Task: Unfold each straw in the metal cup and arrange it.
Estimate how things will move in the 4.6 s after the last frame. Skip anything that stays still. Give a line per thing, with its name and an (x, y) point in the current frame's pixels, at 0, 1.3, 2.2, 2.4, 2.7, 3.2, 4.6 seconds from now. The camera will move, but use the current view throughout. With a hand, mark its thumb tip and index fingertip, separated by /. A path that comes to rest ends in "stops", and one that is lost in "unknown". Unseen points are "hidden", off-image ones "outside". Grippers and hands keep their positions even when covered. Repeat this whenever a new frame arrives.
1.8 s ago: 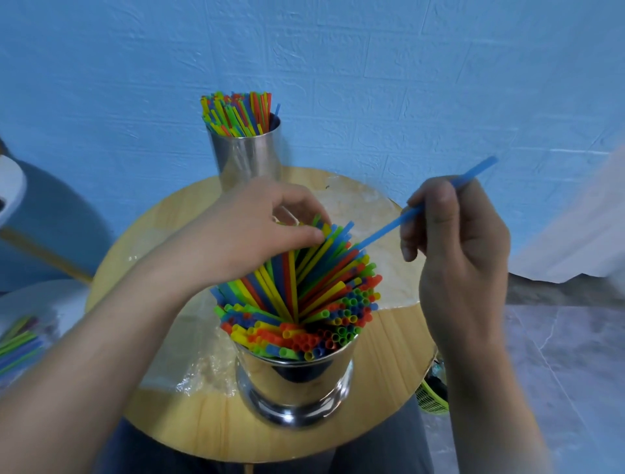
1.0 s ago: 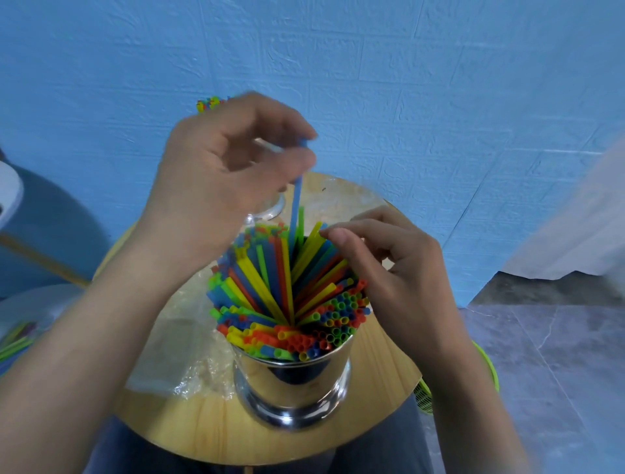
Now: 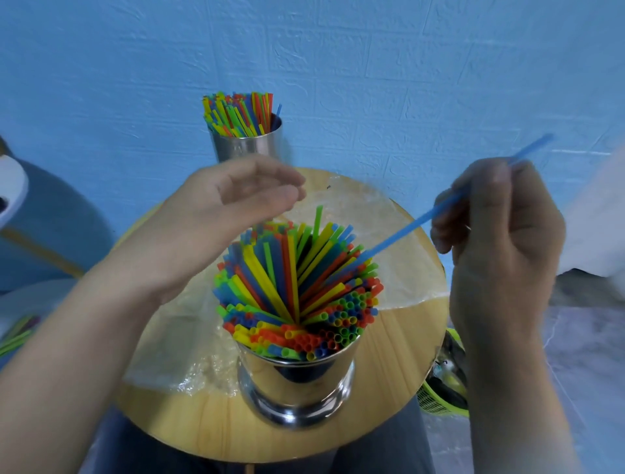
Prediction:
blue straw: (439, 209) (327, 229) hidden hidden hidden hidden hidden
left hand: (295, 198)/(303, 187) (272, 379)/(240, 267) (327, 226)/(338, 220) (329, 227)/(335, 225) (335, 230)/(331, 226) (337, 228)/(329, 224) (354, 233)/(335, 231)
right hand: (481, 166)/(453, 199) (355, 288)/(333, 244) (358, 215)/(345, 235) (352, 232)/(338, 237) (343, 229)/(338, 235) (339, 228)/(336, 228) (339, 223)/(332, 205)

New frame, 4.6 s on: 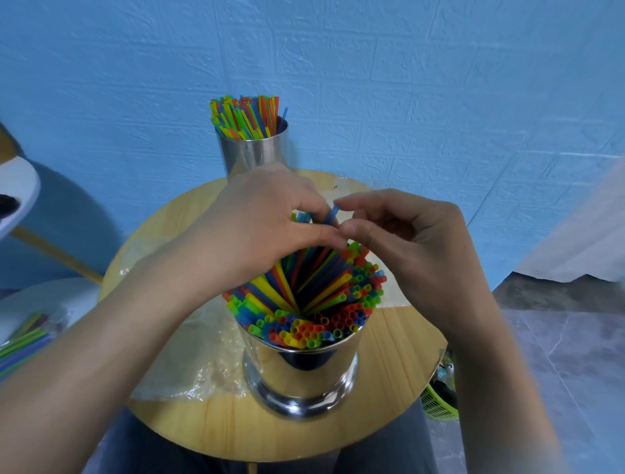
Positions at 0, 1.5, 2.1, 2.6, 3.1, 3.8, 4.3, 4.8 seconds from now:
pair of green and blue straws: (329, 220) (384, 176) (393, 221) (367, 247) (345, 259) hidden hidden hidden
red straw: hidden hidden hidden hidden (312, 201) (412, 198) (320, 259) (320, 259)
left hand: (358, 235)/(340, 232) (275, 147)/(270, 165) (346, 247)/(367, 228) (346, 227)/(350, 217) (312, 124)/(314, 117) (254, 194)/(263, 181) (278, 345)/(274, 204) (284, 341)/(268, 206)
right hand: (344, 225)/(337, 207) (407, 178)/(402, 176) (396, 190)/(386, 221) (415, 191)/(381, 228) (374, 209)/(354, 227) (443, 158)/(426, 185) (350, 321)/(356, 185) (342, 261)/(320, 192)

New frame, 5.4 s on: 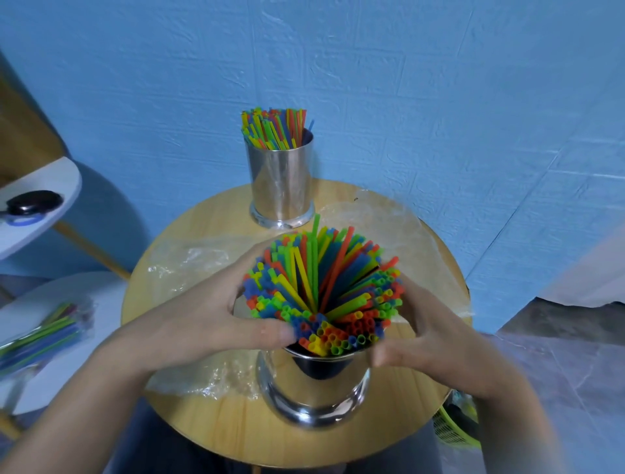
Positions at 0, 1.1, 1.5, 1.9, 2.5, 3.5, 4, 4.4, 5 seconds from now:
metal cup of colorful straws: (318, 358) (318, 333) (328, 320) (362, 295) (411, 265) (406, 230) (390, 205) (381, 178) (358, 185)
clear plastic wrapper: (405, 249) (405, 249) (405, 249) (405, 249) (348, 242) (345, 368) (351, 339) stops
left hand: (295, 336)/(313, 245) (290, 315)/(284, 208) (319, 343)/(302, 243) (356, 306)/(336, 224) (323, 284)/(349, 268) (341, 325)/(343, 317) (380, 231)/(360, 195) (377, 195)/(352, 165) (350, 209)/(328, 176)
right hand: (361, 356)/(338, 259) (353, 334)/(353, 241) (341, 347)/(361, 254) (362, 327)/(390, 247) (408, 286)/(430, 244) (402, 243)/(425, 216) (390, 219)/(410, 196) (380, 206)/(404, 192) (358, 208)/(376, 193)

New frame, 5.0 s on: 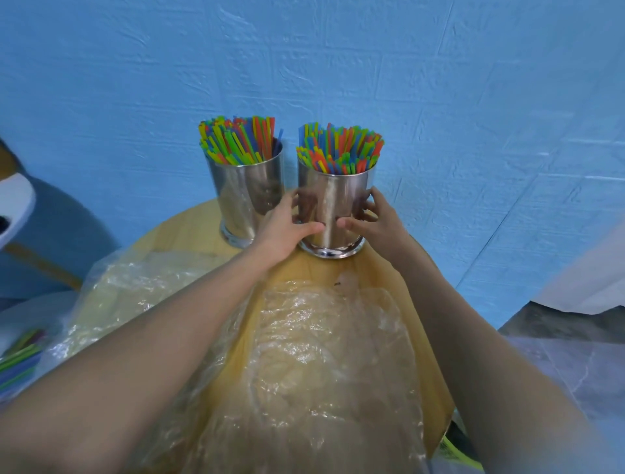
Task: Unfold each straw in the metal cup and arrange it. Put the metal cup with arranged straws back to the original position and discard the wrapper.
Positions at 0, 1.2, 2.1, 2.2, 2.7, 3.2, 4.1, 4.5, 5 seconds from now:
clear plastic wrapper: (327, 376) (323, 433) (335, 377) (331, 374) (329, 363) (312, 395) outside (525, 441) (501, 409)
clear plastic wrapper: (132, 308) (132, 308) (167, 325) (176, 339) (276, 398) (292, 401) outside (505, 445) (484, 413)
left hand: (326, 227)/(302, 190) (300, 363)/(299, 324) (177, 342)/(173, 315) (203, 361)/(205, 337) (271, 351)/(284, 324) (272, 389)/(285, 335) outside/(544, 473) (507, 435)/(526, 420) (497, 413)/(494, 400)
right hand: (336, 225)/(356, 207) (312, 381)/(328, 316) (364, 336)/(359, 335) (360, 329)/(351, 326) (282, 371)/(290, 331) (294, 409)/(291, 347) outside (520, 453)/(543, 412) (496, 418)/(508, 406)

